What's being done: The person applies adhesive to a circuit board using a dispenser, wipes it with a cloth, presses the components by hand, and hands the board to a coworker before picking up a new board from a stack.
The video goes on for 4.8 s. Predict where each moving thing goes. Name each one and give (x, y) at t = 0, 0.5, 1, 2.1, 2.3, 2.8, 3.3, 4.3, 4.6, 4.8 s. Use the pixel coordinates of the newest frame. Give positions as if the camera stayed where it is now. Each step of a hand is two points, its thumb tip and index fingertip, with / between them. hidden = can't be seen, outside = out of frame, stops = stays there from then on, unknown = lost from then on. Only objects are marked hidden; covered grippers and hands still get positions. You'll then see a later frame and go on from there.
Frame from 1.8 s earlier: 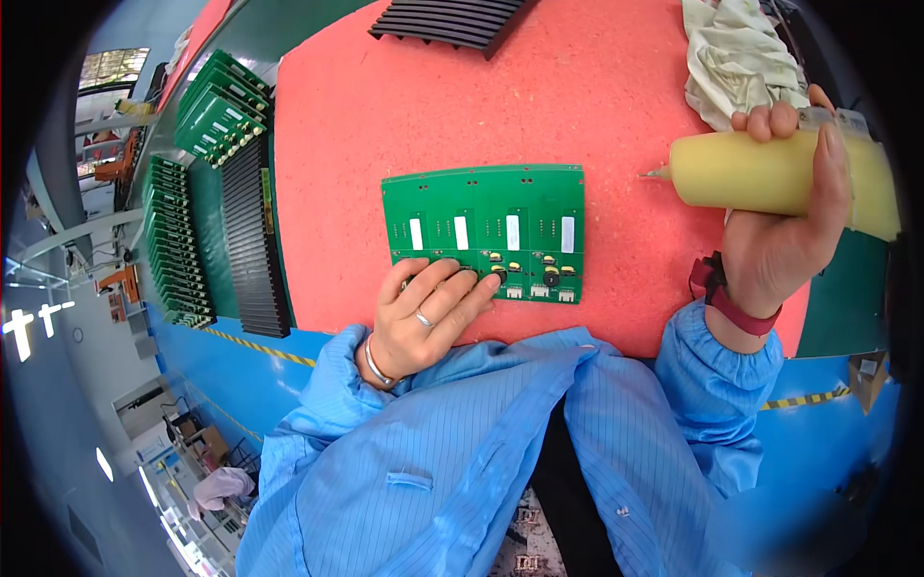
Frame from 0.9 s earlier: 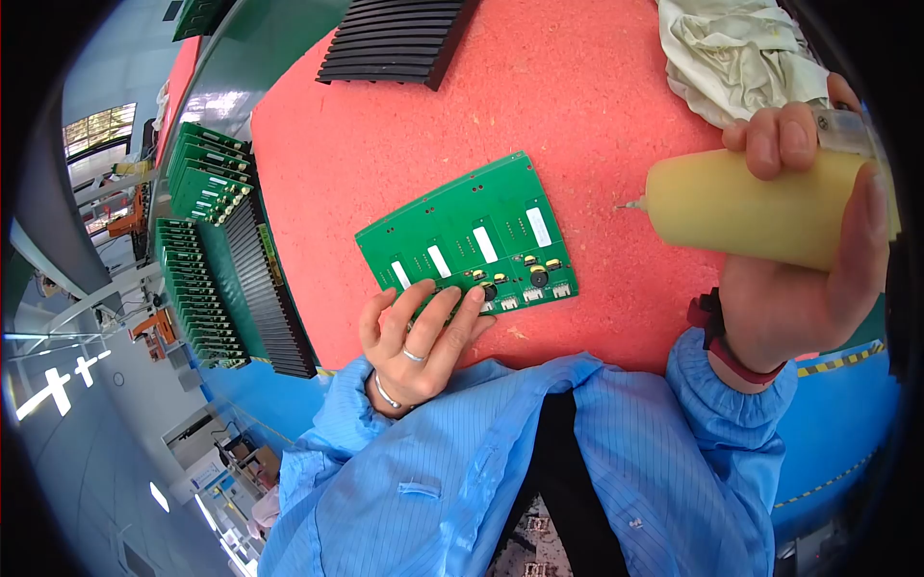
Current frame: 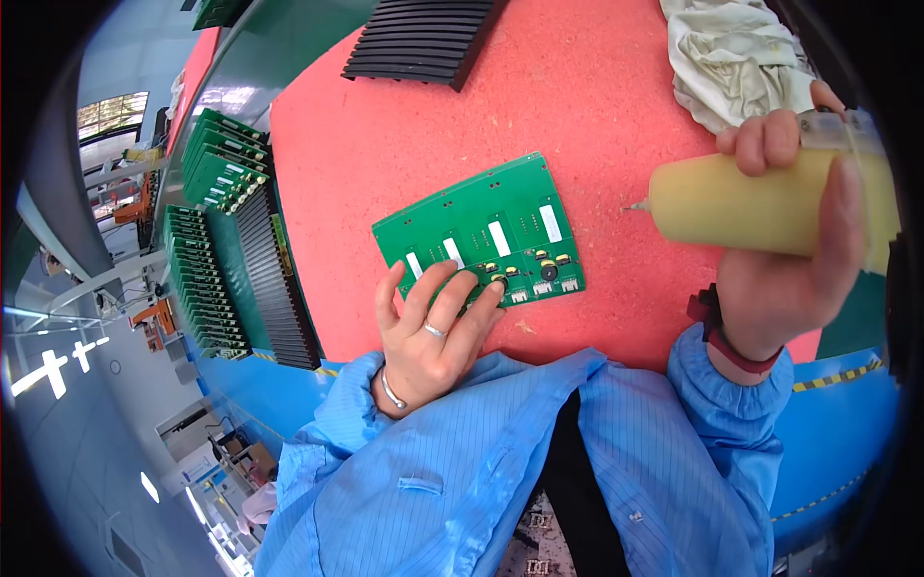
green circuit board: (478, 237) (479, 242) (483, 241) (465, 262) (448, 289) (323, 145) (340, 135) (335, 152) (357, 147) (366, 148)
yellow adhesive dispenser with green cap: (774, 202) (816, 205) (818, 222) (864, 259) (857, 263) (848, 156) (680, 126) (653, 142) (666, 151) (677, 156)
left hand: (491, 313)/(496, 289) (491, 319)/(495, 295) (491, 307)/(494, 287) (389, 261)/(374, 241) (360, 269)/(353, 256) (269, 165)/(272, 151) (296, 150)/(306, 127) (296, 162)/(312, 130) (301, 153)/(318, 134) (307, 153)/(326, 133)
right hand: (853, 191)/(800, 84) (841, 167)/(798, 89) (861, 199)/(810, 88) unknown

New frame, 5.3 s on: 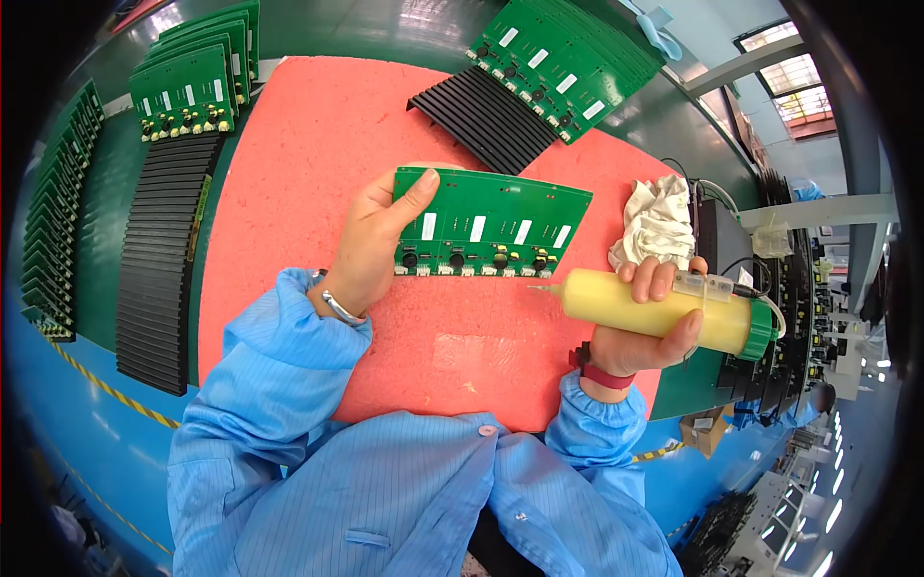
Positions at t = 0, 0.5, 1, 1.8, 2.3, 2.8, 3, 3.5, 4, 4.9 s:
green circuit board: (488, 224) (489, 225) (485, 229) (479, 251) (476, 247) (479, 241) stops
yellow adhesive dispenser with green cap: (670, 312) (664, 298) (686, 320) (694, 331) (706, 325) (698, 311) stops
left hand: (432, 173)/(457, 174) (443, 181)/(464, 176) (441, 187)/(460, 178) (444, 217)/(440, 162) (495, 326)/(518, 298) (488, 314)/(512, 286) (487, 309)/(513, 287) (486, 308)/(511, 288) stops
right hand: (702, 319)/(698, 258) (687, 293)/(686, 235) (692, 329)/(693, 257) (694, 338)/(693, 267) (708, 324)/(713, 267) (704, 308)/(706, 256) (702, 307)/(706, 259) (700, 309)/(704, 258) (693, 304)/(694, 255) (687, 310)/(692, 261)

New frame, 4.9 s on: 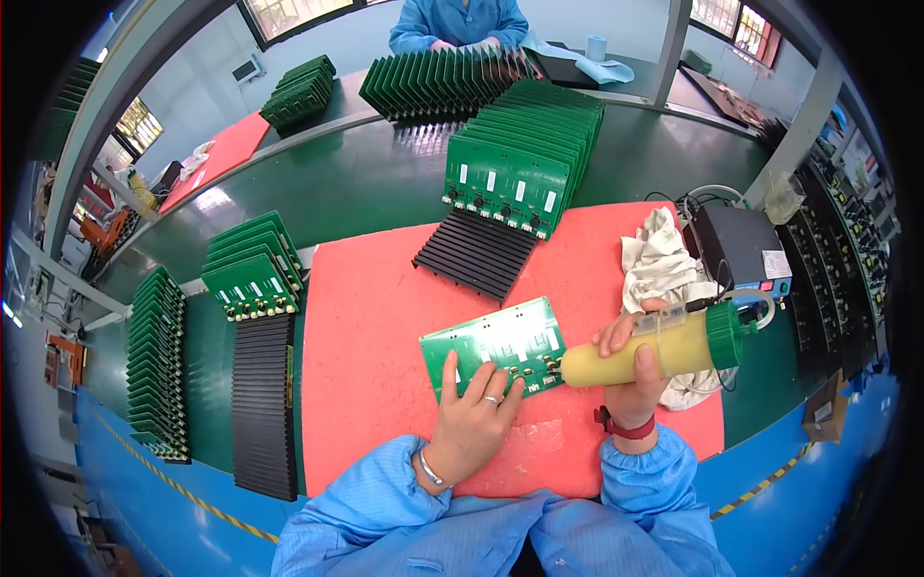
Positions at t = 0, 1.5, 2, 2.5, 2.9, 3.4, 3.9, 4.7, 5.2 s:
green circuit board: (494, 351) (497, 360) (499, 361) (499, 360) (498, 361) (502, 332) (615, 297) (637, 312) (639, 321)
yellow adhesive dispenser with green cap: (655, 349) (849, 153) (814, 166) (801, 181) stops
left hand: (512, 404)/(518, 386) (453, 352)/(440, 337) (453, 344)/(441, 332) (452, 343)/(438, 332) (452, 344)/(443, 333) (443, 327)/(440, 316) (552, 312)/(538, 286) (550, 301)/(539, 271) (549, 298)/(540, 269)
right hand: (642, 350)/(649, 299) (834, 119)/(854, 145) (804, 136)/(821, 162) (793, 150)/(810, 185) (783, 162)/(813, 184) (606, 289)/(596, 253) (658, 366)/(662, 322) (656, 381)/(674, 350) (648, 403)/(668, 376)

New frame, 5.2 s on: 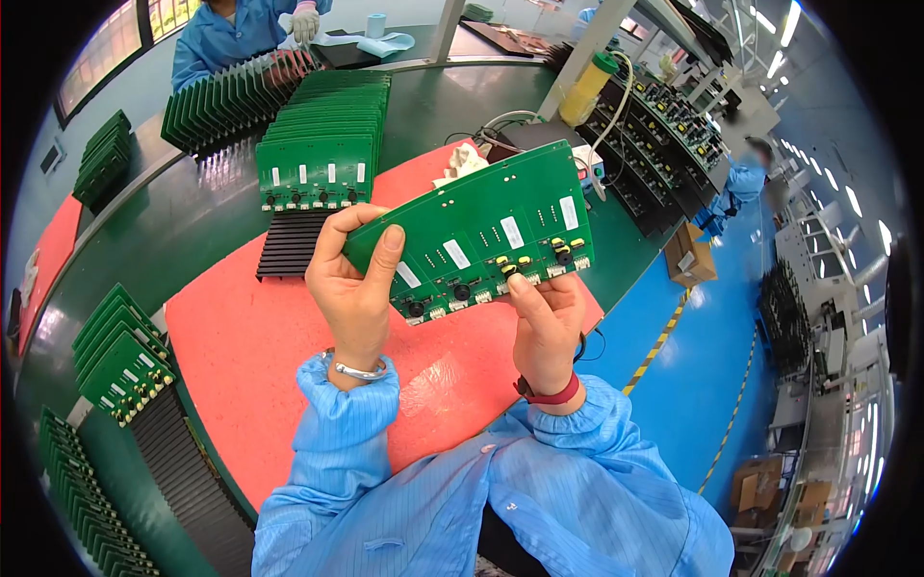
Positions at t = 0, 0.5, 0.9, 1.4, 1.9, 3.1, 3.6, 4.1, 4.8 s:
green circuit board: (476, 232) (500, 246) (486, 241) (478, 242) (504, 256) (497, 253) (494, 254) (502, 253) (505, 251)
left hand: (399, 231)/(382, 213) (427, 241)/(413, 222) (422, 237)/(406, 222) (420, 237)/(407, 227) (446, 247)/(434, 238) (450, 248)/(435, 242) (447, 250)/(433, 242) (454, 255)/(438, 246) (454, 255)/(436, 247)

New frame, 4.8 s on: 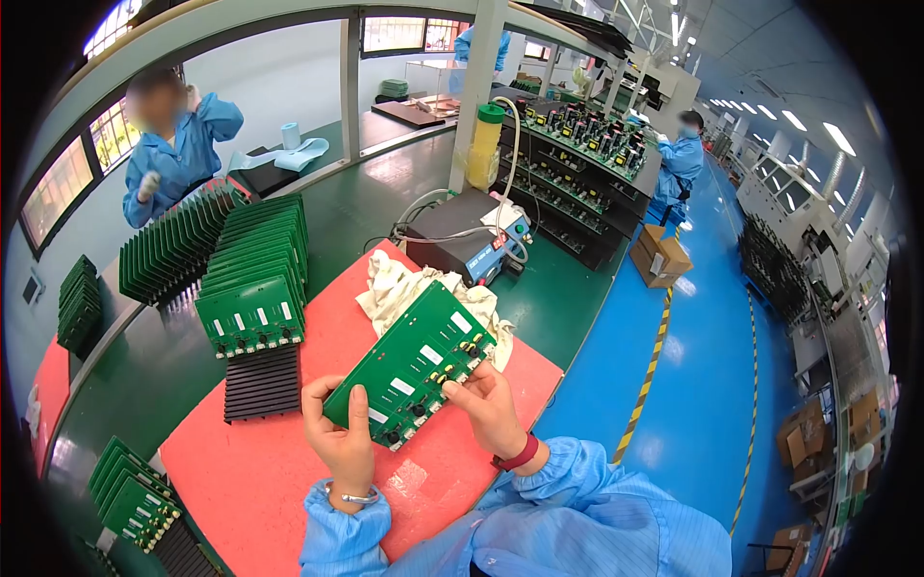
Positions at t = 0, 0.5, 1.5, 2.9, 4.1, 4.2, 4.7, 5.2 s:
green circuit board: (413, 365) (412, 368) (406, 368) (362, 236) (325, 221) stops
left hand: (359, 388)/(343, 383) (355, 389)/(340, 384) (352, 386)/(337, 381) (319, 384)/(314, 370) (383, 384)/(378, 375) stops
right hand: (448, 385)/(446, 361) (444, 387)/(434, 371) (438, 385)/(432, 369) (402, 229)/(398, 226) (356, 151)/(355, 159) (359, 155)/(357, 161) (358, 162)/(350, 164) (316, 274)/(306, 279)

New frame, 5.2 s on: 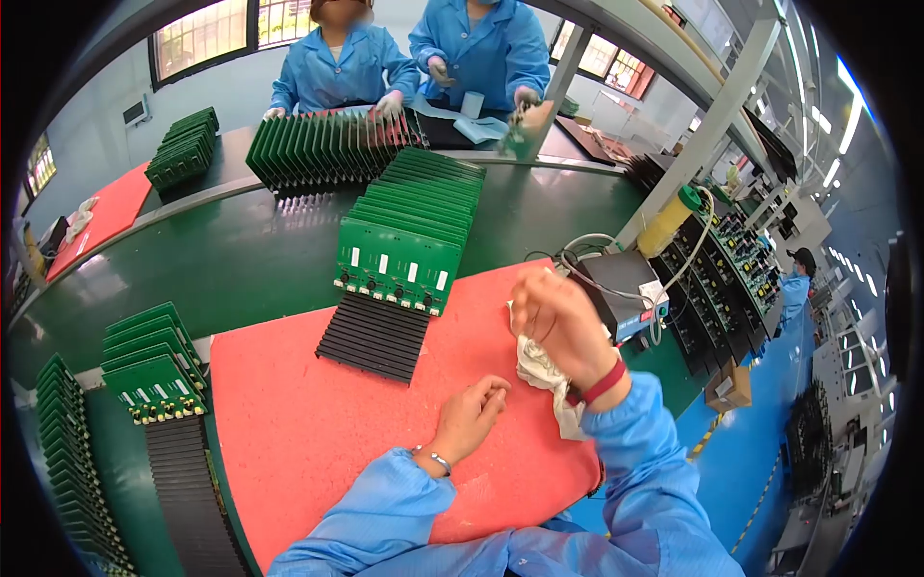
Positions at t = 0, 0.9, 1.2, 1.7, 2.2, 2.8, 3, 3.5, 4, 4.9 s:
left hand: (503, 394)/(505, 391) (485, 385)/(486, 374) (484, 387)/(485, 375) (490, 388)/(487, 363) (485, 387)/(484, 368) (488, 392)/(484, 365) (484, 396)/(483, 371) (483, 398)/(482, 373) (486, 399)/(485, 374) (488, 399)/(492, 384)
right hand: (537, 281)/(519, 278) (459, 359)/(450, 358) (459, 357)/(451, 355) (451, 368)/(450, 359) (444, 371)/(443, 366) (446, 369)/(445, 366) (445, 370)/(444, 366) (446, 370)/(445, 366) (446, 369)/(445, 368) (492, 336)/(488, 330)

